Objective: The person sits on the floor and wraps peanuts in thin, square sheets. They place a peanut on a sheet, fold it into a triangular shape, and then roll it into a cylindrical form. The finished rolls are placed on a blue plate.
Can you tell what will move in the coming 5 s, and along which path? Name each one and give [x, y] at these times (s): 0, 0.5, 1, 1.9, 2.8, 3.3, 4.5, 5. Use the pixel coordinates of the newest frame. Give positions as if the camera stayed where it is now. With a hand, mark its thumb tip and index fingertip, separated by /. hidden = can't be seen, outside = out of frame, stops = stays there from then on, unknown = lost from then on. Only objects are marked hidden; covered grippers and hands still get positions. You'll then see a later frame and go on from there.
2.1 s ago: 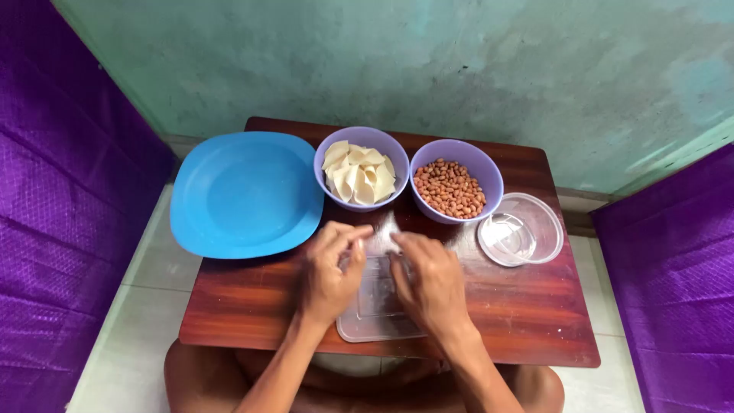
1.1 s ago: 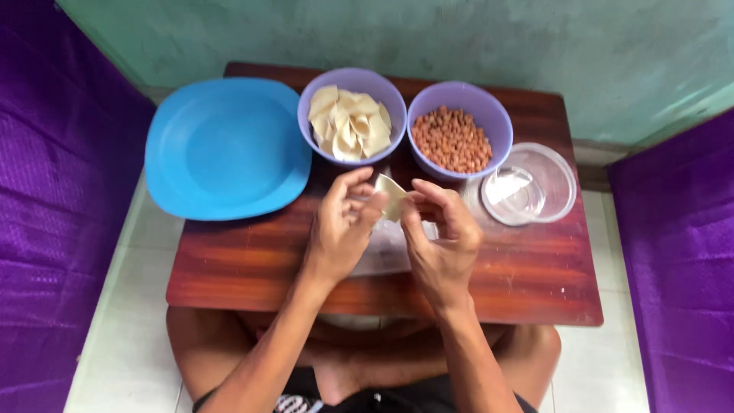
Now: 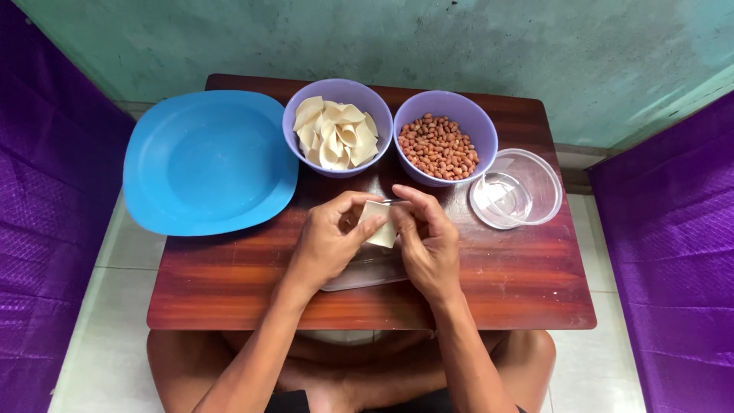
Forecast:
thin square cream dough sheet: [378, 224] [374, 209] [370, 211] [370, 228] [378, 222] [383, 230] [392, 234] [395, 236]
left hand: [382, 218]/[383, 197] [356, 189]/[374, 165] [346, 189]/[361, 171] [373, 195]/[371, 206] [376, 202]/[381, 212] [363, 225]/[367, 229] [380, 237]/[381, 231] [374, 237]/[379, 211]
right hand: [397, 210]/[397, 186] [400, 177]/[397, 150] [392, 198]/[389, 166] [383, 218]/[398, 175] [397, 222]/[413, 182] [410, 226]/[417, 204] [401, 245]/[416, 208] [412, 242]/[437, 207]

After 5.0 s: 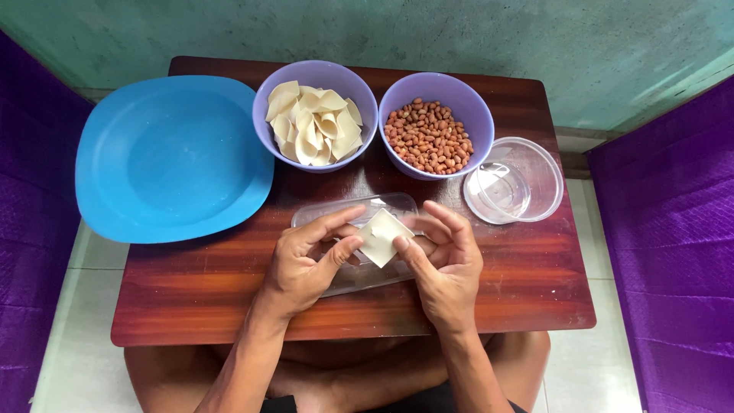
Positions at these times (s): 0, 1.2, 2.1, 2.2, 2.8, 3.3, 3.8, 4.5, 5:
thin square cream dough sheet: [382, 237] [365, 252] [376, 251] [369, 248] [365, 260] [363, 245] [366, 255] [378, 258] [380, 258]
left hand: [359, 240]/[364, 211] [365, 216]/[374, 215] [375, 230]/[359, 254] [361, 220]/[350, 252] [365, 228]/[373, 213] [353, 223]/[360, 207] [358, 231]/[365, 206] [372, 242]/[378, 246] [374, 239]/[365, 262]
right hand: [401, 242]/[428, 204] [394, 247]/[406, 210] [392, 247]/[406, 214] [377, 256]/[396, 217] [386, 251]/[403, 214] [371, 263]/[399, 212] [394, 246]/[411, 212] [408, 240]/[423, 207] [399, 225]/[409, 187]

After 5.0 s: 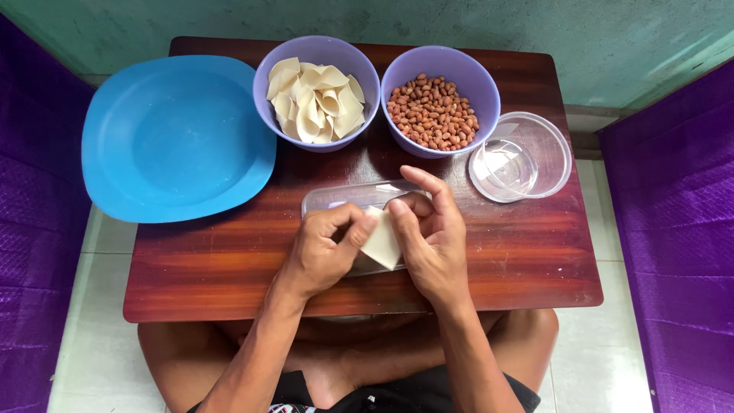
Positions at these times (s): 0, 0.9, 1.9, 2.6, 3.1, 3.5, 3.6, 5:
thin square cream dough sheet: [382, 237] [374, 213] [364, 229] [365, 229] [366, 226] [368, 235] [369, 237] [372, 231]
left hand: [375, 219]/[366, 242] [364, 230]/[374, 225] [363, 243]/[368, 219] [372, 259]/[369, 216] [381, 248]/[357, 209] [354, 250]/[354, 223] [357, 251]/[351, 228] [370, 253]/[367, 236]
right hand: [401, 204]/[410, 166] [390, 212]/[401, 168] [386, 229]/[385, 194] [394, 228]/[390, 196] [394, 236]/[395, 197] [364, 264]/[374, 216] [359, 268]/[373, 215] [397, 240]/[386, 205]

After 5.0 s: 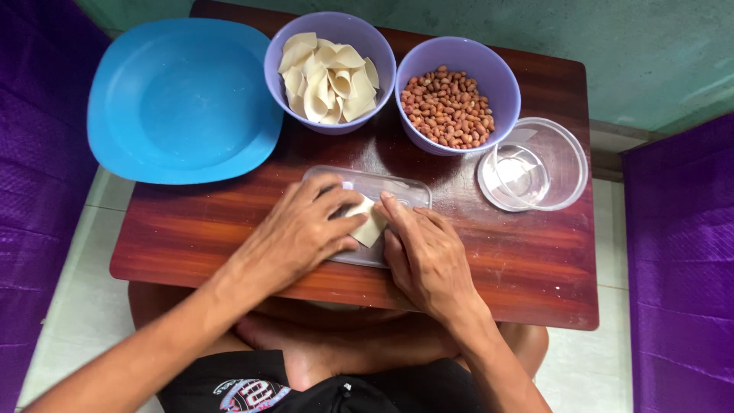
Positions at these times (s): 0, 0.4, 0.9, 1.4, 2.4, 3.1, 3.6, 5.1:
thin square cream dough sheet: [367, 220] [379, 211] [371, 251] [375, 215] [361, 214] [377, 222] stops
left hand: [361, 243]/[362, 225] [370, 218]/[364, 217] [372, 212]/[344, 250] [334, 179]/[325, 227] [372, 238]/[360, 184] [374, 248]/[363, 195] [379, 251]/[362, 188] [411, 256]/[405, 212]
right hand: [391, 233]/[383, 195] [376, 240]/[396, 190] [387, 222]/[402, 180] [399, 191]/[414, 151] [380, 225]/[377, 196] [388, 226]/[378, 204] [399, 222]/[388, 211] [540, 255]/[540, 244]

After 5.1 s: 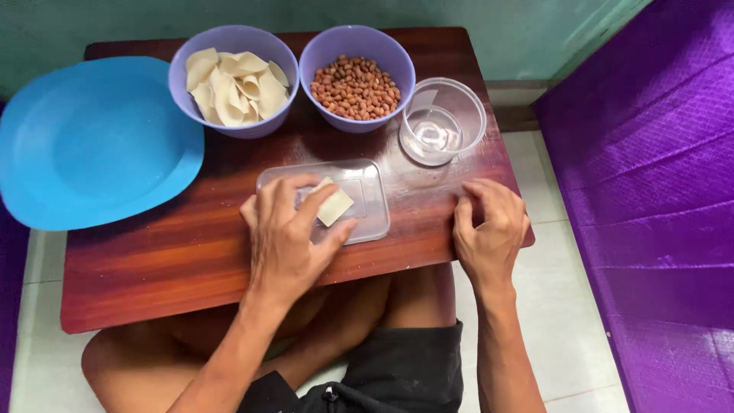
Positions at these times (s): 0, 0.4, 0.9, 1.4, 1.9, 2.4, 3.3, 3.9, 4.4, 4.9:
left hand: [352, 225]/[335, 188] [443, 262]/[466, 226] [451, 274]/[469, 239] [325, 238]/[324, 187] [319, 228]/[316, 195] [323, 228]/[312, 189] [329, 234]/[305, 178] [322, 249]/[316, 210] [321, 253]/[313, 211] [314, 247]/[305, 200]
right hand: [464, 197]/[462, 188] [502, 197]/[507, 184] [505, 206]/[509, 188] [338, 216]/[327, 197] [330, 209]/[324, 193] [331, 203]/[322, 191] [335, 199]/[322, 186] [319, 222]/[310, 201] [333, 242]/[326, 204] [323, 249]/[318, 207]

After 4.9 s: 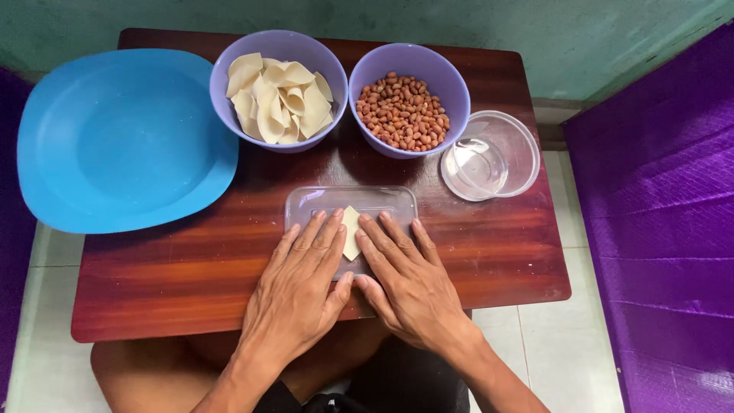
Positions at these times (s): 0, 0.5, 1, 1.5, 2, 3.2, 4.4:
reddish-brown peanut: hidden hidden hidden hidden [394, 113] [407, 98] [373, 222]
left hand: [350, 275]/[345, 225] [352, 274]/[346, 222] [362, 282]/[346, 216] [361, 140]/[380, 118] [368, 145]/[390, 117] [368, 139]/[381, 108] [355, 277]/[355, 222]
right hand: [360, 279]/[357, 234] [359, 275]/[362, 224] [381, 262]/[383, 218] [396, 128]/[399, 140] [407, 116]/[398, 113] [410, 105]/[402, 94] [381, 227]/[372, 223]

